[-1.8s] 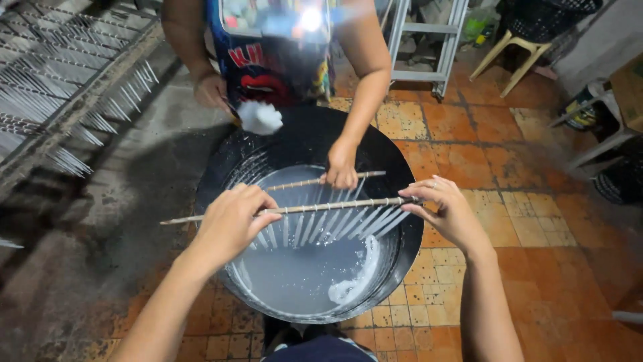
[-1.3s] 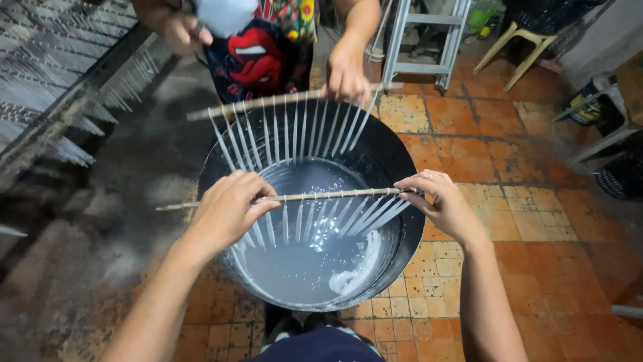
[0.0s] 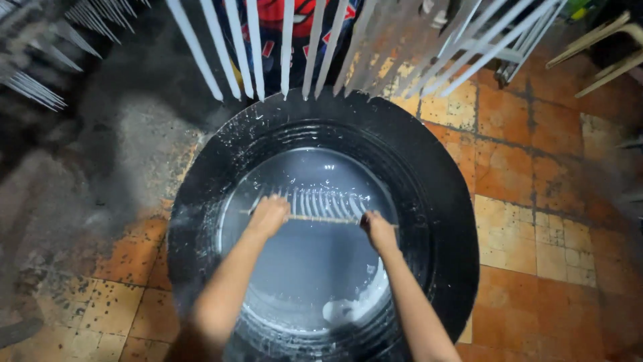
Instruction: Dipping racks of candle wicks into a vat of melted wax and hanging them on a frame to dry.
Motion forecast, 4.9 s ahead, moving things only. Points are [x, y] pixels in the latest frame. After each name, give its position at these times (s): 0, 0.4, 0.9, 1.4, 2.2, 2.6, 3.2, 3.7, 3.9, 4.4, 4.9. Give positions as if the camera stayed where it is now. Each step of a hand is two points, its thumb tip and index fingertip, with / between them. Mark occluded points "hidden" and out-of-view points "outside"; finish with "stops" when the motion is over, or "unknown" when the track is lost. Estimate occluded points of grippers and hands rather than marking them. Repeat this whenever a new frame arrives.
wooden rod with hanging white candles: [320, 219] [304, 248] [313, 238] [308, 294] hidden hidden hidden hidden outside outside outside
left hand: [286, 218]/[286, 215] [283, 246]/[282, 245] [290, 241]/[284, 237] [288, 312]/[274, 300] unknown
right hand: [367, 224]/[364, 220] [348, 258]/[351, 254] [370, 249]/[373, 242] [497, 333]/[500, 326] unknown

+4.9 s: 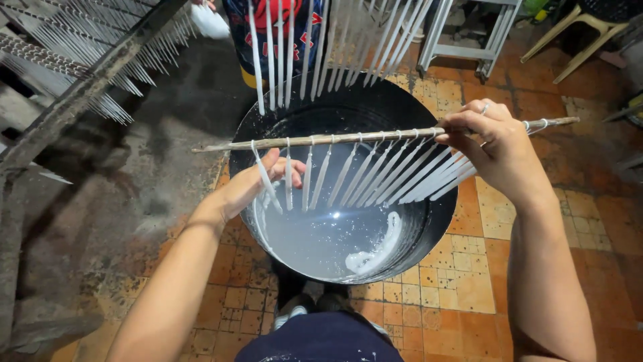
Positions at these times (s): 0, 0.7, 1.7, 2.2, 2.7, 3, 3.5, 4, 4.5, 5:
wooden rod with hanging white candles: [390, 136] [377, 145] [340, 158] [338, 158] [348, 166] [353, 179] [355, 187] [349, 193] [340, 167] [336, 178]
left hand: [276, 148]/[293, 190] [272, 244]/[272, 239] [377, 236]/[364, 186] [373, 252]/[369, 235] [312, 255]/[311, 251] [310, 254]/[313, 258] [318, 246]/[310, 260] [358, 202]/[358, 191] [339, 170]/[335, 170] [326, 182]/[323, 181]
right hand: [445, 140]/[441, 126] [428, 148]/[426, 136] [392, 164]/[388, 156] [391, 163]/[387, 156] [391, 173]/[392, 167] [390, 187]/[391, 181] [385, 196]/[386, 192] [378, 201]/[379, 197] [362, 173]/[363, 164] [353, 176]/[348, 174]

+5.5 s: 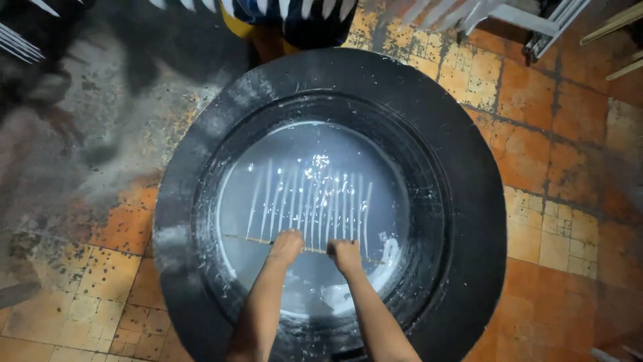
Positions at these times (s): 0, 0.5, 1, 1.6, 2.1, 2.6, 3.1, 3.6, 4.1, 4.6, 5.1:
wooden rod with hanging white candles: [306, 249] [315, 266] outside hidden hidden hidden hidden hidden [349, 233] [318, 240] [316, 241]
left hand: [304, 250]/[299, 244] [311, 271]/[309, 265] outside unknown
right hand: [330, 256]/[330, 252] [346, 276]/[346, 267] outside unknown

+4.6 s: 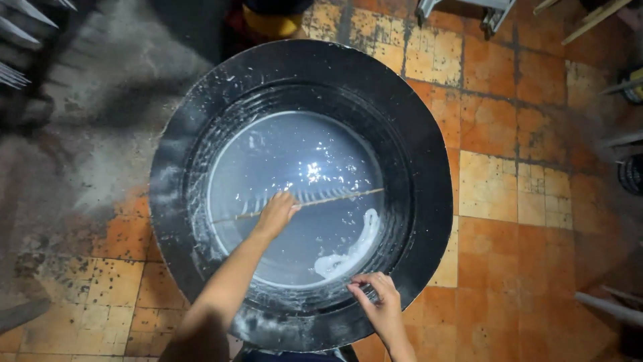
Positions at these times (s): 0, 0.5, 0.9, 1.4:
wooden rod with hanging white candles: [298, 205] [295, 205] [301, 207] [292, 233]
left hand: [299, 210]/[295, 205] [294, 209]/[292, 206] [305, 209]/[299, 210] [332, 247]/[305, 227]
right hand: [348, 289]/[350, 284] [342, 305]/[345, 301] [320, 352]/[324, 346] [447, 314]/[458, 280]

